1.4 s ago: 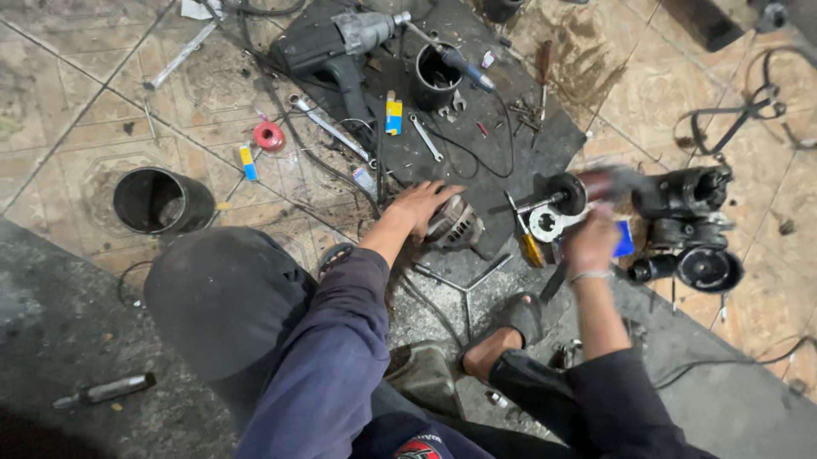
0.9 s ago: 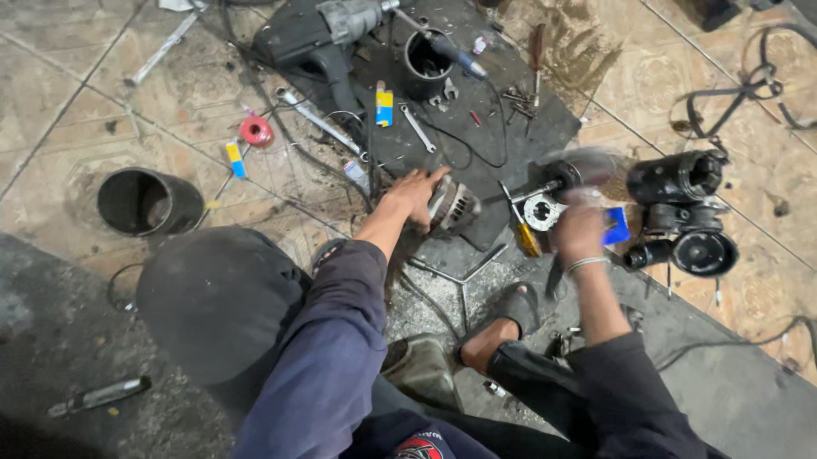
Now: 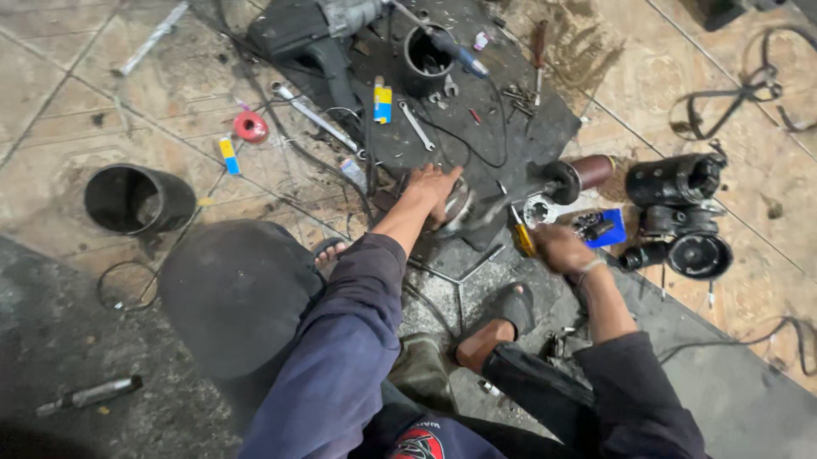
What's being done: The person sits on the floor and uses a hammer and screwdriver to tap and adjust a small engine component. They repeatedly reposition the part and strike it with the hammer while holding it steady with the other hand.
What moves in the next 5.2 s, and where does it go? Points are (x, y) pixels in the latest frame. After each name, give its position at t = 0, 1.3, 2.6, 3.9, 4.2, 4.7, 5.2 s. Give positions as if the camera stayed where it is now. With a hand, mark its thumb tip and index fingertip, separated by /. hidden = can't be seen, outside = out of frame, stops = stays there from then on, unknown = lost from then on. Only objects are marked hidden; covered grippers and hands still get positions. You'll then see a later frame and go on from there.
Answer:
claw hammer with black handle: (543, 240) (596, 216) (591, 200) (511, 252) (527, 252) (519, 253) (595, 183)
silver alternator: (443, 201) (450, 210) (457, 208) stops
left hand: (426, 226)/(462, 170) (445, 240)/(459, 158) (450, 241)/(462, 165) (461, 236)/(464, 164) stops
right hand: (534, 235)/(543, 241) (596, 200)/(588, 218) (587, 196)/(581, 205) (513, 242)/(519, 244) (532, 243)/(527, 249) (520, 242)/(514, 249) (596, 177)/(587, 180)

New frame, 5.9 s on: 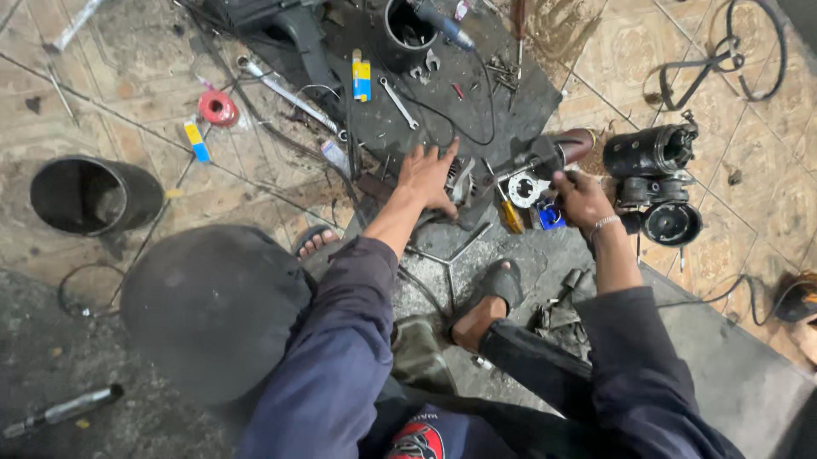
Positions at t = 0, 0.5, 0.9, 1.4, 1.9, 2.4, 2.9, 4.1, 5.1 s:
claw hammer with black handle: (563, 182) (559, 202) (539, 183) (604, 157) (495, 231) (472, 237) (470, 235) (457, 234) (456, 228)
silver alternator: (448, 182) (445, 184) (443, 185) (444, 185) (460, 199) (449, 191) (450, 190) (447, 190) (443, 183)
left hand: (450, 221)/(453, 137) (450, 221)/(453, 135) (445, 223)/(455, 138) (451, 222)/(450, 137) (470, 229)/(451, 154) (461, 214)/(416, 146) (466, 217)/(416, 143) (456, 224)/(418, 143) (451, 219)/(408, 138)
right hand: (556, 174)/(549, 184) (556, 193)/(550, 206) (579, 143)/(572, 148) (607, 145)/(594, 158) (493, 214)/(493, 226) (459, 226)/(465, 230) (438, 227)/(461, 217) (433, 224)/(451, 222) (430, 219)/(451, 217)

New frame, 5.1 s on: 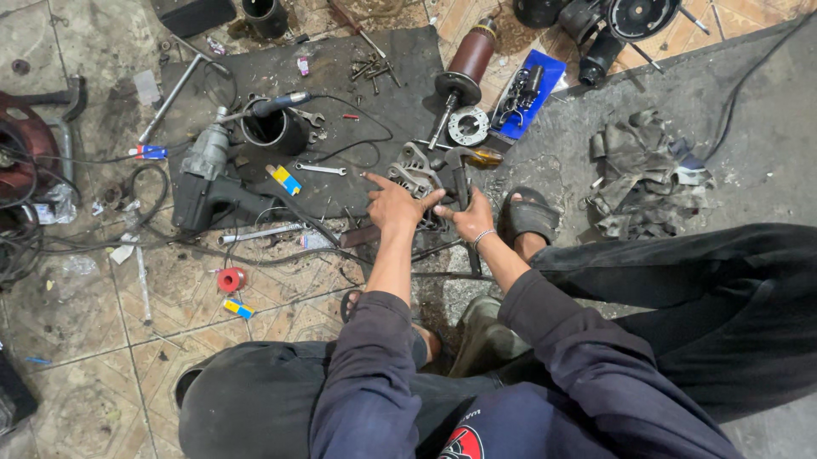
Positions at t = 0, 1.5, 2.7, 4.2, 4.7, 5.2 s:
claw hammer with black handle: (463, 198) (415, 177) (445, 180) (460, 170) (499, 149) (454, 170)
silver alternator: (414, 180) (384, 211) (383, 201) (380, 200) (375, 199) (372, 198)
left hand: (444, 199)/(360, 176) (396, 240)/(353, 196) (438, 221)/(365, 188) (412, 225)/(347, 185) (409, 222)/(340, 188) (406, 221)/(335, 191)
right hand: (435, 211)/(454, 192) (398, 201)/(403, 176) (419, 189)/(434, 178) (461, 149)/(449, 165) (505, 132)/(488, 143) (452, 150)/(448, 171)

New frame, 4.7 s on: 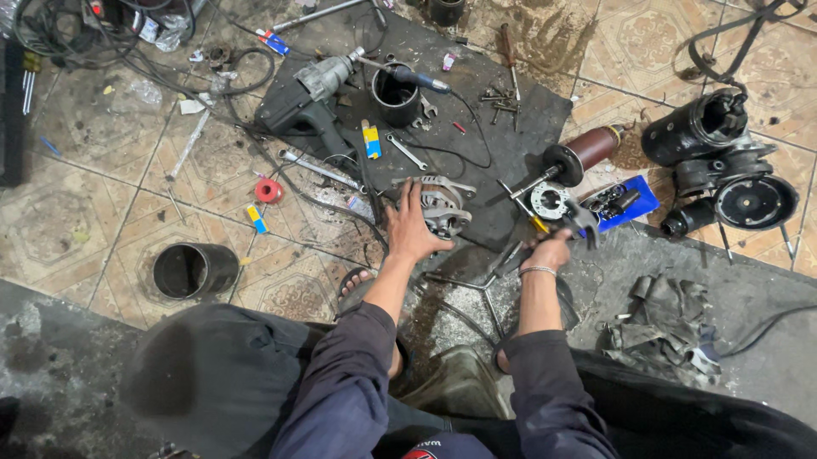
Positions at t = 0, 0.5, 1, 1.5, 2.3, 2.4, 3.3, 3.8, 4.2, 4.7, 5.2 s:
claw hammer with black handle: (557, 237) (511, 229) (491, 228) (491, 237) (489, 227) (511, 221) (488, 226) (491, 227) (518, 227) (548, 233) (493, 242)
left hand: (450, 247)/(414, 181) (447, 245)/(407, 181) (451, 250)/(418, 183) (453, 242)/(410, 179) (448, 238)/(397, 181) (447, 236)/(393, 181) (453, 236)/(403, 180) (453, 242)/(406, 185) (453, 245)/(411, 183) (456, 255)/(434, 187) (455, 245)/(413, 184)
right hand: (571, 227)/(550, 226) (520, 212)/(505, 227) (497, 211)/(485, 228) (498, 219)/(488, 237) (493, 207)/(483, 225) (521, 205)/(506, 219) (490, 207)/(483, 228) (493, 206)/(489, 226) (528, 213)/(510, 223) (558, 220)/(539, 225) (498, 220)/(489, 237)

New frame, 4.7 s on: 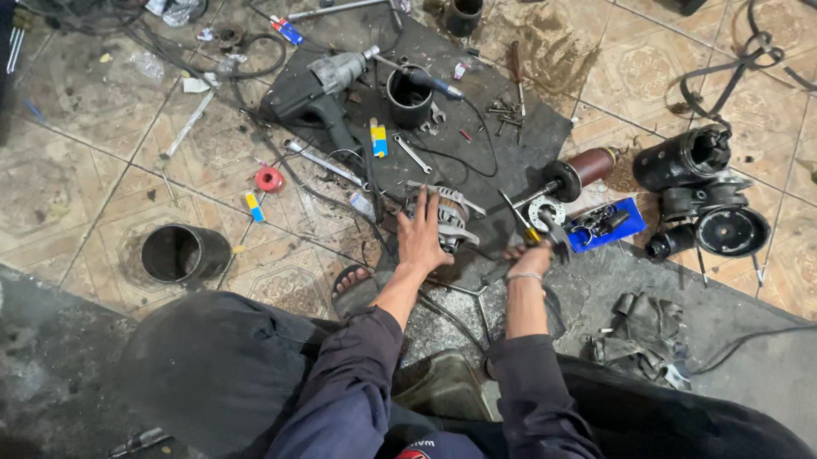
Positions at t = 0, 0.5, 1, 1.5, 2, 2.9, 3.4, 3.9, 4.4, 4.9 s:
claw hammer with black handle: (536, 247) (483, 252) (486, 247) (490, 245) (497, 243) (500, 237) (513, 236) (521, 238) (505, 233) (486, 243)
left hand: (448, 261)/(433, 193) (448, 251)/(412, 188) (450, 247)/(409, 185) (448, 251)/(411, 189) (449, 247)/(410, 185) (447, 247)/(403, 186) (446, 248)/(405, 185) (444, 243)/(398, 181) (447, 251)/(412, 186) (447, 251)/(408, 188)
right hand: (547, 236)/(529, 238) (490, 230)/(480, 247) (492, 229)/(479, 246) (498, 226)/(487, 243) (507, 227)/(495, 241) (508, 221)/(498, 236) (521, 225)/(505, 239) (527, 224)/(511, 232) (508, 217)/(499, 233) (499, 225)/(491, 243)

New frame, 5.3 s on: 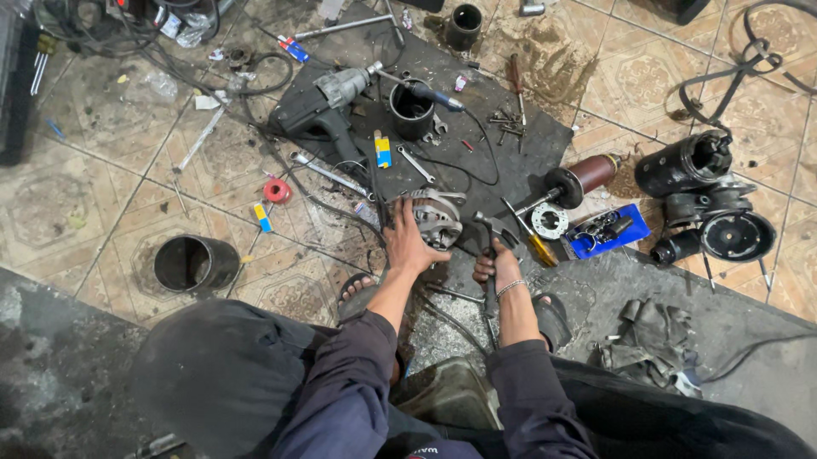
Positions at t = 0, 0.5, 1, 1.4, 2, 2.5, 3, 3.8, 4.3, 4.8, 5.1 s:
claw hammer with black handle: (492, 256) (534, 257) (509, 247) (491, 251) (499, 251) (533, 258) (495, 245) (502, 247) (489, 252) stops
right hand: (495, 235)/(487, 250) (549, 237)/(530, 240) (513, 231)/(505, 244) (505, 233)/(495, 241) (503, 233)/(496, 247) (547, 242)/(527, 248) (498, 225)/(492, 242) (508, 231)/(500, 244) (486, 232)/(486, 252) (496, 236)/(491, 250) (497, 235)/(493, 249)

